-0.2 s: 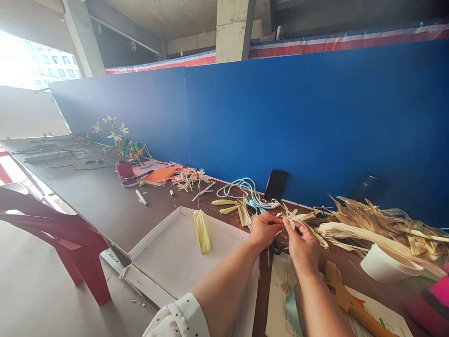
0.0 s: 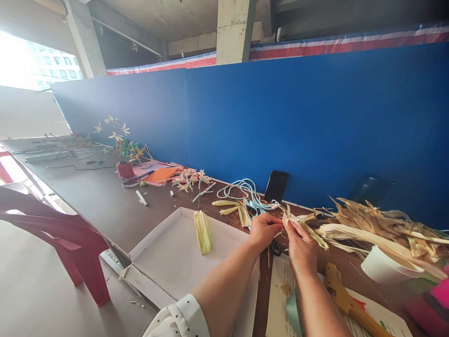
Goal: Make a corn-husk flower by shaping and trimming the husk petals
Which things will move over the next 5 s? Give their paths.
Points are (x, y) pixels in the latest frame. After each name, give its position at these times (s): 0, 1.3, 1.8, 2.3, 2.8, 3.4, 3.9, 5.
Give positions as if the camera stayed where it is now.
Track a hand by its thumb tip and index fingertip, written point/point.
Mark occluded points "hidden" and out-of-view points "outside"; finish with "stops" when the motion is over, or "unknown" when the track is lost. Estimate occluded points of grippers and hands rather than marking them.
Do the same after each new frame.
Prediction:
pale corn-husk flower: (288, 216) (282, 210) (284, 212) (285, 213) (289, 219) (287, 219) (288, 223) (283, 218)
right hand: (285, 220)/(284, 218) (288, 220)/(288, 217) (286, 221)/(286, 222) (291, 220)/(289, 216) (294, 219)/(300, 210) (289, 220)/(294, 212) (292, 219)/(293, 215) (288, 221)/(290, 214)

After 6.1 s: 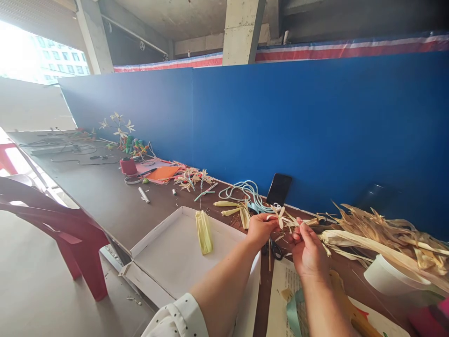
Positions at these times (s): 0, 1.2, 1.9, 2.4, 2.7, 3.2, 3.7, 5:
pale corn-husk flower: (281, 217) (273, 210) (277, 211) (277, 211) (273, 209) (272, 209) (271, 208) (264, 205)
black-handled scissors: (274, 247) (274, 247) (274, 247) (274, 247) (274, 247) (269, 241) (281, 233) (280, 231)
right hand: (301, 223)/(298, 219) (285, 226)/(285, 226) (283, 225)/(283, 220) (284, 225)/(284, 223) (286, 230)/(284, 231) (273, 248)/(270, 245) (281, 240)/(284, 241) (283, 237)/(278, 232)

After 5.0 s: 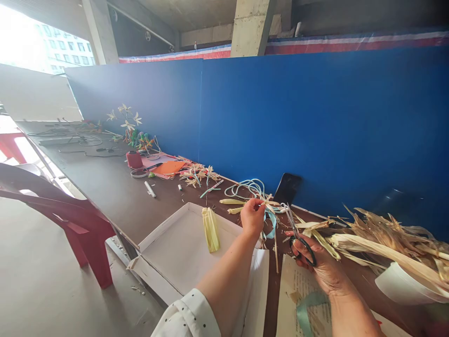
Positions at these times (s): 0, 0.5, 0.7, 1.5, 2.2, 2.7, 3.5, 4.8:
right hand: (294, 239)/(287, 234) (287, 242)/(281, 238) (288, 243)/(282, 237) (286, 241)/(281, 238) (287, 240)/(282, 237) (287, 241)/(282, 238) (288, 238)/(284, 238) (284, 241)/(282, 242)

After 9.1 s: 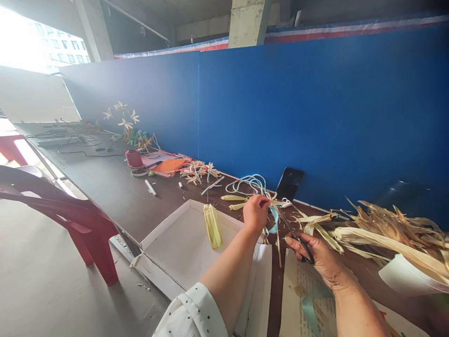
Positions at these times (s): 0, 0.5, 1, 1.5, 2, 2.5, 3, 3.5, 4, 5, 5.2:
left hand: (267, 203)/(271, 201) (268, 202)/(269, 200) (269, 202)/(269, 200) (268, 202)/(269, 200) (268, 202)/(269, 201) (268, 202)/(269, 201) (269, 202)/(269, 201) (270, 202)/(269, 200) (273, 200)/(267, 201) stops
right hand: (287, 238)/(285, 239) (285, 238)/(284, 230) (288, 238)/(287, 228) (287, 237)/(286, 230) (288, 238)/(286, 230) (288, 238)/(287, 229) (289, 235)/(289, 228) (288, 234)/(288, 228) (286, 233)/(288, 230) (287, 234)/(287, 234) (288, 232)/(286, 233)

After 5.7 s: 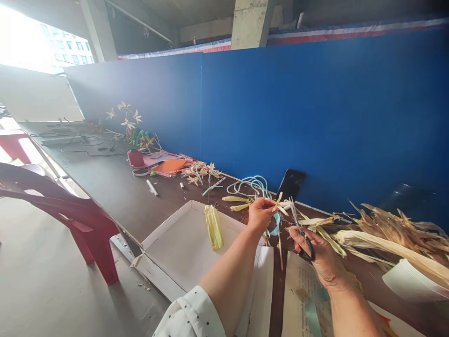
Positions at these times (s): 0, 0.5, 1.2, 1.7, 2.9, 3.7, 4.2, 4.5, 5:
left hand: (282, 207)/(276, 206) (283, 211)/(279, 209) (284, 214)/(281, 211) (286, 215)/(282, 213) (286, 213)/(282, 211) (276, 202)/(271, 201) stops
right hand: (291, 232)/(288, 232) (292, 229)/(291, 231) (293, 229)/(294, 233) (293, 229)/(294, 230) (297, 225)/(301, 237) (292, 234)/(285, 240) (288, 234)/(284, 240) stops

